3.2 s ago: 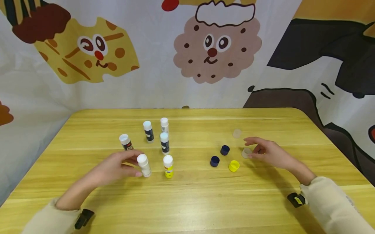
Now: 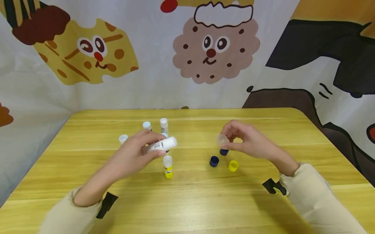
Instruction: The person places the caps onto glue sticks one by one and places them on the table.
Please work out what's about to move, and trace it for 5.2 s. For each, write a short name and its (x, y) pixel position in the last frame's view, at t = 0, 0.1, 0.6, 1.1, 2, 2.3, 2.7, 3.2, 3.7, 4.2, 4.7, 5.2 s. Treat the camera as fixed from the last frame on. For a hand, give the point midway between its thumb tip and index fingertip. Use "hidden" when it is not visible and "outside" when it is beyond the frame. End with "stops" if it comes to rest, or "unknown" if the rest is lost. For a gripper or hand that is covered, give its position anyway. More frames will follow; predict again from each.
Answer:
white glue stick: (161, 146) (164, 146) (179, 153) (182, 155) (184, 153) (186, 155) (185, 155) (186, 155) (182, 153) (185, 151) (196, 137) (205, 126)
clear plastic cap: (223, 140) (217, 143) (204, 151) (203, 152) (199, 152) (200, 154) (200, 155) (200, 154) (197, 152) (200, 149) (214, 132) (220, 119)
left hand: (166, 148) (170, 149) (185, 155) (188, 157) (190, 158) (191, 158) (191, 158) (191, 158) (188, 156) (189, 154) (180, 140) (162, 136)
right hand: (224, 143) (218, 146) (203, 154) (200, 156) (199, 156) (201, 158) (199, 160) (200, 160) (198, 157) (198, 153) (212, 135) (219, 121)

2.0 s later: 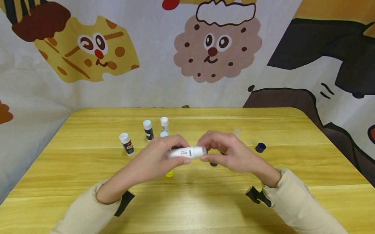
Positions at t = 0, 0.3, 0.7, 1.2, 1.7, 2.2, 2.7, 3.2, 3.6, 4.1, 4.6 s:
white glue stick: (185, 153) (187, 154) (186, 155) (187, 154) (183, 152) (186, 151) (197, 137) (206, 125) (206, 121) (204, 120) (199, 117)
clear plastic cap: (200, 151) (201, 153) (200, 154) (201, 154) (198, 151) (201, 149) (215, 132) (221, 118) (218, 114) (211, 112) (204, 108)
left hand: (191, 157) (192, 158) (192, 158) (192, 158) (189, 156) (190, 153) (181, 139) (163, 135) (154, 142) (152, 150) (155, 155)
right hand: (200, 156) (202, 158) (200, 159) (201, 160) (199, 157) (199, 153) (213, 134) (220, 120) (217, 115) (210, 113) (204, 108)

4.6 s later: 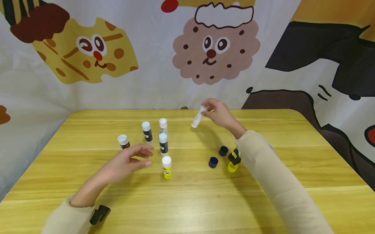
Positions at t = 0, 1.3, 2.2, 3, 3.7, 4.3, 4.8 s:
left hand: (153, 156) (160, 157) (166, 161) (167, 163) (168, 163) (170, 165) (170, 166)
right hand: (203, 109) (200, 107) (206, 106) (215, 127) (233, 158) (234, 168) (234, 169)

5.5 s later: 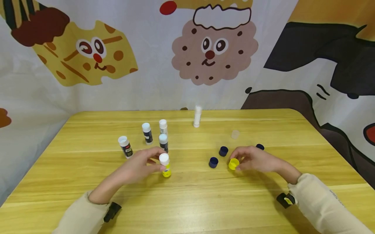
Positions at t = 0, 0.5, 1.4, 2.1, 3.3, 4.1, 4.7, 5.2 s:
yellow glue stick: (165, 165) (163, 159) (169, 156) (180, 153) (181, 154) (180, 154) (181, 154) (181, 158)
yellow cap: (234, 164) (234, 152) (212, 145) (199, 150) (196, 150) (194, 151) (194, 153) (193, 158)
left hand: (167, 163) (167, 158) (177, 154) (187, 156) (188, 158) (187, 157) (188, 159) (188, 163)
right hand: (234, 167) (233, 154) (212, 147) (198, 153) (195, 153) (195, 154) (195, 156) (194, 161)

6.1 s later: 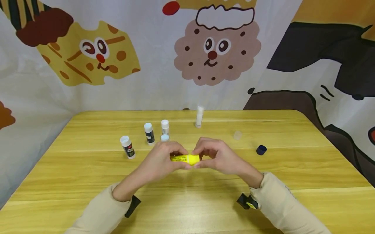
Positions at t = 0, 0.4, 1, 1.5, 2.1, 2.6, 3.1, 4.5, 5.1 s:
yellow glue stick: (182, 159) (181, 158) (180, 156) (182, 154) (191, 146) (210, 131) (215, 122) (215, 119) (214, 118)
yellow cap: (194, 159) (193, 159) (194, 156) (196, 154) (208, 141) (225, 126) (227, 116) (221, 111) (218, 110)
left hand: (191, 164) (190, 163) (190, 160) (191, 158) (185, 150) (170, 146) (162, 147) (159, 147) (160, 146)
right hand: (194, 163) (194, 163) (194, 159) (195, 157) (207, 144) (225, 128) (226, 118) (221, 110) (218, 110)

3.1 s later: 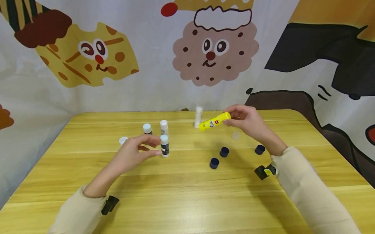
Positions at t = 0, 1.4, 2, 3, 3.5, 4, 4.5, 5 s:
yellow cap: (226, 116) (219, 111) (216, 110) (212, 109) stops
right hand: (224, 118) (219, 110) (216, 110) (215, 109) (218, 112) (220, 123) (222, 135) (225, 147)

